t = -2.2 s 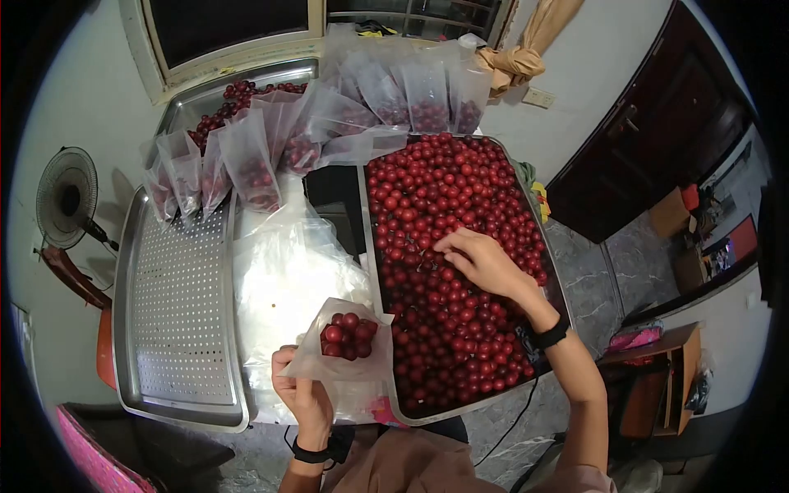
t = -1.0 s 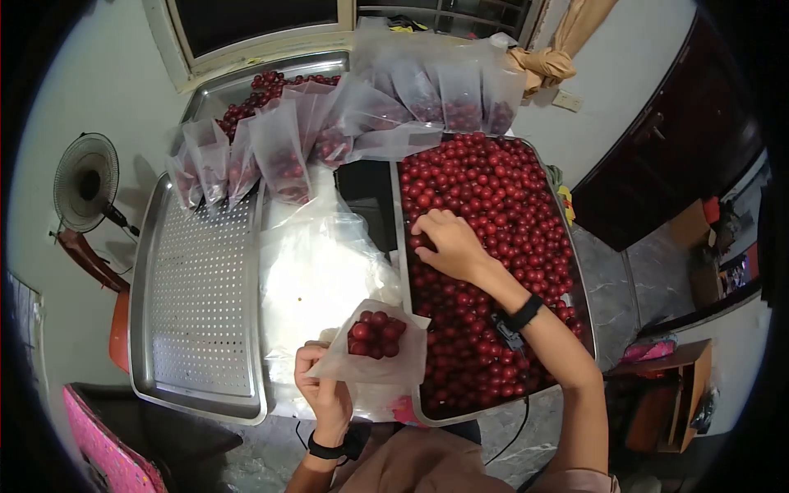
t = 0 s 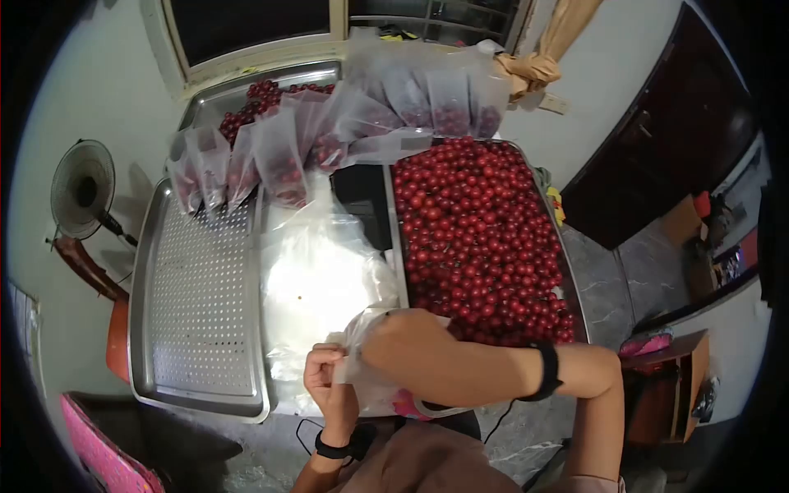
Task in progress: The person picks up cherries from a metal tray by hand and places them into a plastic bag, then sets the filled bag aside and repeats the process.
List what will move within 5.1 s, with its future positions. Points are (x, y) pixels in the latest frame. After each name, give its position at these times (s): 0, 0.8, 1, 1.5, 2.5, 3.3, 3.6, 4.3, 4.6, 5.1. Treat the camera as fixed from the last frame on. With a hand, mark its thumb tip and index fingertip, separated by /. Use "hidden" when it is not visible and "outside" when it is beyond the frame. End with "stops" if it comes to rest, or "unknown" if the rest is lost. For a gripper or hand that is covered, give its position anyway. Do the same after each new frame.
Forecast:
clear plastic bag of cherries: (361, 345) (382, 347) (381, 351) (362, 317) (379, 341) (403, 324) (397, 324) (404, 323) (388, 326) (385, 329)
red cherry: hidden hidden hidden hidden hidden hidden hidden (471, 265) (401, 324) hidden
left hand: (343, 359)/(338, 361) (339, 359)/(333, 359) (341, 360)/(336, 359) (344, 358)/(336, 354) (355, 369)/(346, 361) (378, 357)/(375, 357) (377, 357)/(371, 355) (377, 362)/(374, 354) (377, 364)/(375, 358) (370, 362)/(374, 363)
right hand: (405, 370)/(387, 357) (438, 332)/(418, 313) (417, 325)/(412, 313) (418, 295)/(412, 288) (420, 293)/(418, 290) (431, 261)/(423, 253) (475, 228)/(476, 218) (477, 277)/(468, 255) (424, 339)/(399, 321) (392, 337)/(393, 331)

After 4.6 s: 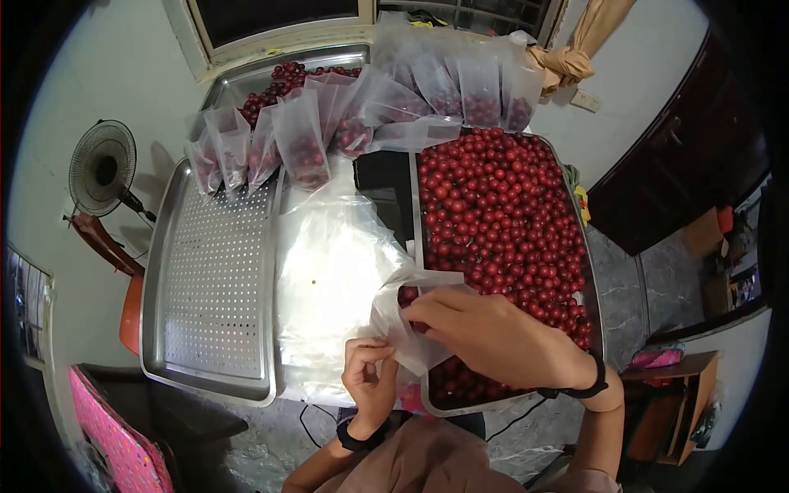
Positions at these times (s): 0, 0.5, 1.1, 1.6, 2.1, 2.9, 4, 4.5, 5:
clear plastic bag of cherries: (407, 320) (404, 323) (417, 327) (416, 326) (420, 327) (419, 328) (406, 319) (423, 327) (419, 332)
right hand: (442, 341)/(418, 321) (410, 333)/(412, 327) (543, 225)/(531, 219) (512, 268)/(514, 236) (499, 240)/(505, 230) (505, 278)/(506, 245) (446, 359)/(428, 337) (489, 214)/(485, 205) (473, 220)/(473, 208)

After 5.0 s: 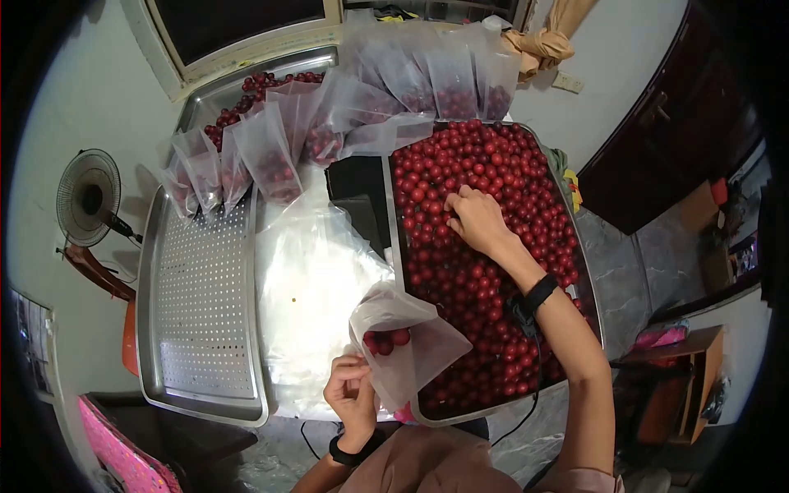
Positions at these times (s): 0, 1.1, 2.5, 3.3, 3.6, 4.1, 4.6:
clear plastic bag of cherries: (402, 345) (387, 329) (404, 344) (403, 342) (390, 334) (373, 331) (376, 345)
pair of red cherries: hidden hidden hidden (487, 288) (426, 380) hidden hidden
right hand: (453, 221)/(452, 209) (407, 370)/(385, 344) (428, 221)/(434, 198) (494, 302)/(481, 262) (441, 393)/(413, 369) (383, 348)/(378, 329) (395, 351)/(389, 337)

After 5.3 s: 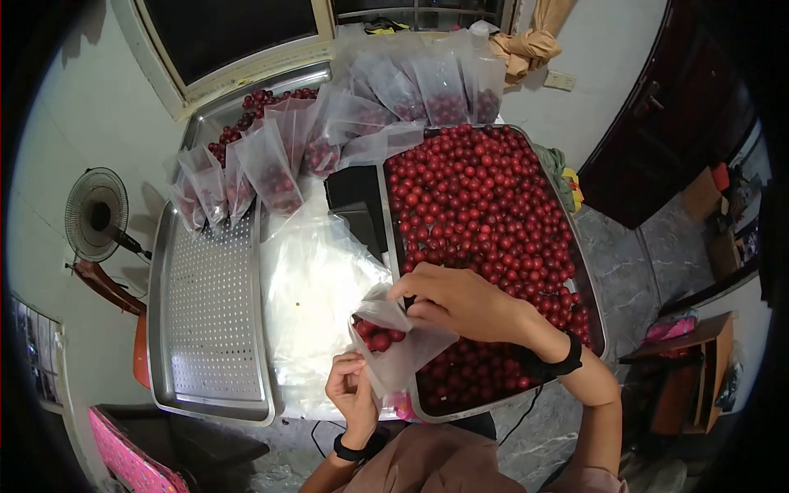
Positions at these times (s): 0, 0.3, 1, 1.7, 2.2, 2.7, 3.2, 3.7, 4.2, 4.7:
clear plastic bag of cherries: (394, 340) (375, 335) (366, 337) (365, 337) (378, 338) (375, 333) (371, 340) (375, 338) (359, 334) (366, 333)
left hand: (371, 367)/(365, 366) (370, 368)/(354, 360) (359, 362)/(349, 361) (355, 360)/(345, 359) (359, 363)/(350, 365) (364, 370)/(360, 370) (366, 370)/(362, 369) (367, 369)/(361, 368) (350, 366)/(346, 361) (360, 366)/(342, 357)
right hand: (418, 308)/(402, 295) (394, 300)/(397, 293) (464, 206)/(454, 197) (465, 204)/(453, 184) (460, 197)/(454, 182) (391, 367)/(368, 338) (386, 355)/(363, 329) (402, 344)/(375, 306) (377, 296)/(380, 288) (387, 298)/(389, 285)

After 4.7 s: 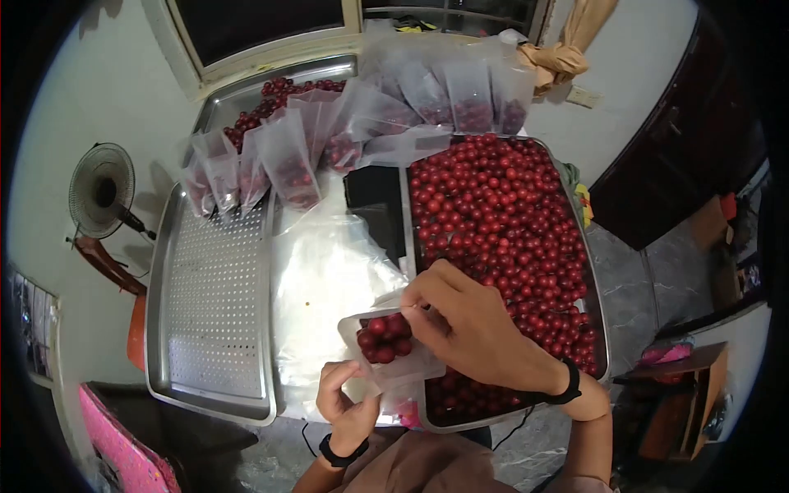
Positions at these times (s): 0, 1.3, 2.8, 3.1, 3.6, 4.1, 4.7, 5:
clear plastic bag of cherries: (387, 345) (403, 349) (386, 345) (388, 345) (385, 347) (387, 345) (384, 344) (394, 349)
left hand: (374, 376)/(358, 366) (369, 380)/(370, 375) (382, 374)/(378, 376) (388, 374)/(381, 378) (384, 377)/(382, 383) (387, 378)/(380, 380) (386, 378)/(383, 382) (383, 374)/(374, 376)
right hand: (416, 313)/(420, 301) (497, 209)/(495, 193) (405, 346)/(400, 338) (414, 352)/(406, 345) (419, 362)/(415, 347) (431, 368)/(421, 354) (412, 372)/(411, 362) (434, 352)/(431, 337)

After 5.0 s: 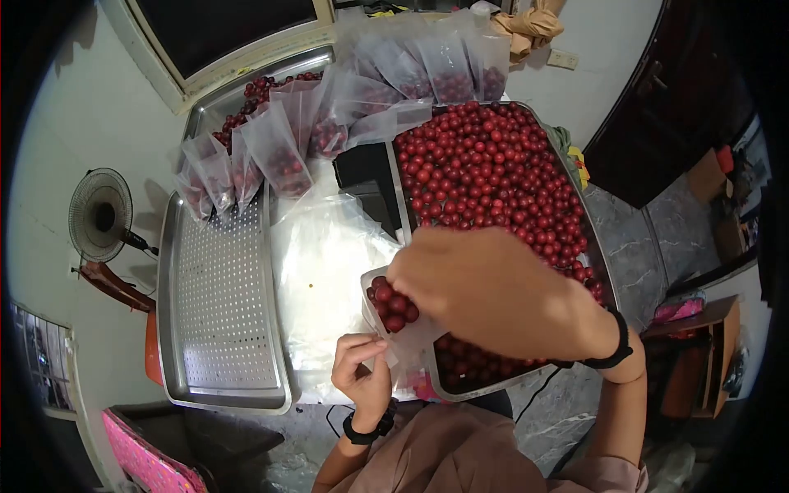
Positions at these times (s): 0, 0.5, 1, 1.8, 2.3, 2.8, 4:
clear plastic bag of cherries: (397, 316) (409, 315) (400, 320) (405, 316) (391, 305) (376, 304) (360, 289)
left hand: (389, 343)/(380, 345) (386, 346)/(383, 345) (384, 343)/(376, 349) (380, 347)/(377, 347) (381, 350)/(380, 348) (382, 339)/(375, 342) (346, 332)/(338, 335)
right hand: (429, 303)/(424, 287) (422, 268)/(421, 264) (496, 191)/(487, 182) (484, 183)/(477, 167) (432, 354)/(399, 333) (393, 307)/(385, 299) (400, 255)/(401, 250)

